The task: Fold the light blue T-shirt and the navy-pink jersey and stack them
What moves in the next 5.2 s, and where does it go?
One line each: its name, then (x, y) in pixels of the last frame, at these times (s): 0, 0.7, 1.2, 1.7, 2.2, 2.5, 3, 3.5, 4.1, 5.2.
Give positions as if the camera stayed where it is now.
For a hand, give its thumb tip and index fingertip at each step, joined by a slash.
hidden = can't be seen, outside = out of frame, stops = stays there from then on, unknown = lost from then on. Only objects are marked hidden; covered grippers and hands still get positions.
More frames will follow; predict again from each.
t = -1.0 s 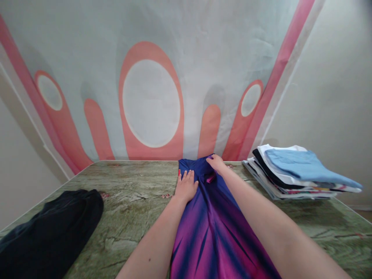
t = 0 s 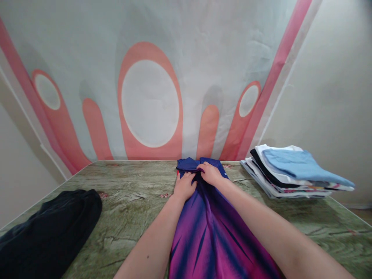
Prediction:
navy and pink jersey: (208, 221) (208, 220) (206, 218) (207, 220) (203, 217) (205, 218) (202, 214) (201, 208) (228, 266) (228, 266)
left hand: (196, 182)/(198, 174) (192, 180)/(196, 177) (192, 180)/(196, 177) (190, 179)/(194, 178) (191, 180)/(194, 177) (191, 180)/(192, 177) (191, 180)/(193, 176) (188, 179)/(189, 174) (196, 180)/(198, 172) (211, 238)/(213, 218)
right hand: (204, 171)/(199, 169) (211, 167)/(209, 168) (198, 160)/(199, 160) (196, 159)/(198, 159) (193, 157)/(195, 156) (185, 160)/(186, 160) (189, 159)/(191, 157) (190, 160)/(189, 157) (219, 191)/(213, 184) (221, 204)/(216, 192)

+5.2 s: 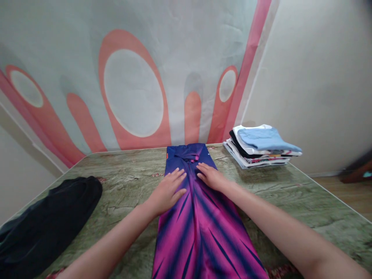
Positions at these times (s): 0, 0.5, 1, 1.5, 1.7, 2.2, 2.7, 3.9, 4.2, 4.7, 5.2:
left hand: (185, 197)/(189, 185) (186, 208)/(192, 194) outside/(204, 257) (183, 181)/(185, 174) (185, 184)/(186, 174) (187, 187)/(189, 176) (183, 189)/(185, 178) (189, 188)/(192, 178) (194, 194)/(199, 188) (195, 194)/(196, 179) (197, 194)/(196, 182)
right hand: (199, 177)/(196, 169) (204, 208)/(196, 193) outside/(207, 262) (209, 246)/(207, 244) outside outside (214, 174)/(219, 175) (210, 249)/(210, 238) (223, 275)/(217, 275) (229, 210)/(225, 208) (240, 211)/(238, 213)

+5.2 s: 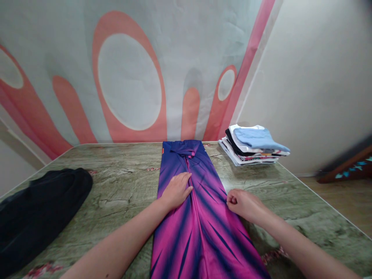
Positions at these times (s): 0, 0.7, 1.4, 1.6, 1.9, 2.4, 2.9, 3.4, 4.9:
navy and pink jersey: (194, 202) (195, 203) (195, 202) (195, 203) (195, 203) (195, 203) (195, 203) (195, 203) (191, 192)
left hand: (193, 188)/(193, 176) (196, 193)/(193, 177) (197, 198)/(199, 183) (197, 199)/(198, 180) (197, 200)/(195, 178) (196, 240)/(198, 205) (193, 207)/(200, 196) (199, 210)/(205, 194) (182, 168)/(183, 161)
right hand: (234, 203)/(232, 206) (224, 197)/(218, 195) (213, 169)/(209, 167) (210, 185)/(203, 179) (224, 212)/(213, 207) (235, 242)/(224, 237) outside (224, 251)/(224, 262) (191, 162)/(184, 161)

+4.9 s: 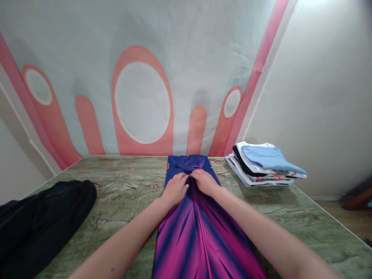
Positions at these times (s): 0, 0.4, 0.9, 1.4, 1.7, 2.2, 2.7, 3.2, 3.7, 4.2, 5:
navy and pink jersey: (196, 215) (194, 208) (194, 210) (195, 210) (195, 210) (195, 209) (196, 210) (197, 219) stops
left hand: (187, 187)/(189, 178) (188, 189)/(190, 180) (188, 189)/(189, 178) (192, 190)/(193, 180) (188, 188)/(190, 181) (188, 179)/(192, 172) (194, 183)/(195, 173) (195, 189)/(198, 180) (196, 194)/(196, 178) (188, 209)/(193, 196) (186, 222)/(192, 201)
right hand: (197, 180)/(190, 178) (197, 176)/(189, 175) (195, 179)/(187, 174) (195, 181)/(188, 175) (196, 181)/(188, 176) (202, 178)/(194, 171) (206, 175)/(198, 172) (204, 176)/(203, 170) (203, 204)/(199, 190) (209, 205)/(203, 193) (211, 222)/(202, 204)

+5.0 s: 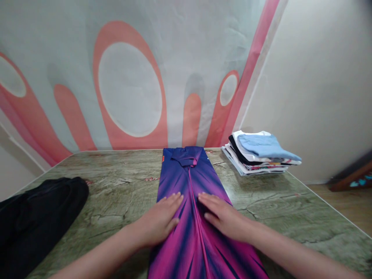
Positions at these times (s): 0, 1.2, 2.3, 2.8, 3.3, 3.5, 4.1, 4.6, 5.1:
left hand: (181, 214)/(187, 193) outside/(206, 260) (182, 253)/(195, 238) (189, 254)/(198, 224) (187, 204)/(188, 186) (186, 184)/(181, 171) (182, 178)/(176, 167) (164, 175)/(160, 176) (165, 171)/(163, 171)
right hand: (206, 213)/(198, 196) outside/(206, 251) (225, 256)/(208, 241) (212, 252)/(196, 231) (204, 203)/(198, 189) (199, 182)/(200, 171) (200, 172)/(203, 163) (215, 175)/(215, 173) (212, 170)/(213, 169)

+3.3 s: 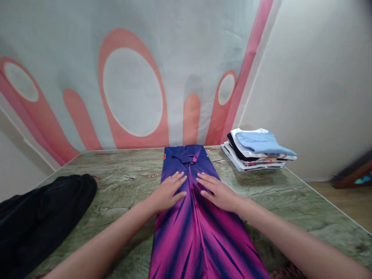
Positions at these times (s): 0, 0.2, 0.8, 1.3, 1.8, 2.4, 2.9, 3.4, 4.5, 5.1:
navy and pink jersey: (194, 206) (194, 206) (194, 206) (194, 206) (193, 205) (192, 205) (193, 207) (193, 207) (195, 211) (191, 181)
left hand: (186, 196)/(188, 180) (185, 179)/(181, 167) (182, 173)/(177, 163) (166, 171)/(162, 172) (167, 167)/(164, 167) (177, 169)/(177, 163) (185, 276)/(199, 240) (185, 200)/(187, 184) outside (173, 179)/(173, 176)
right hand: (202, 195)/(196, 182) (198, 177)/(199, 167) (199, 168)/(202, 160) (213, 170)/(214, 169) (211, 166)/(212, 165) (204, 167)/(201, 163) (209, 247)/(195, 221) (198, 200)/(192, 186) (248, 278)/outside (212, 178)/(208, 173)

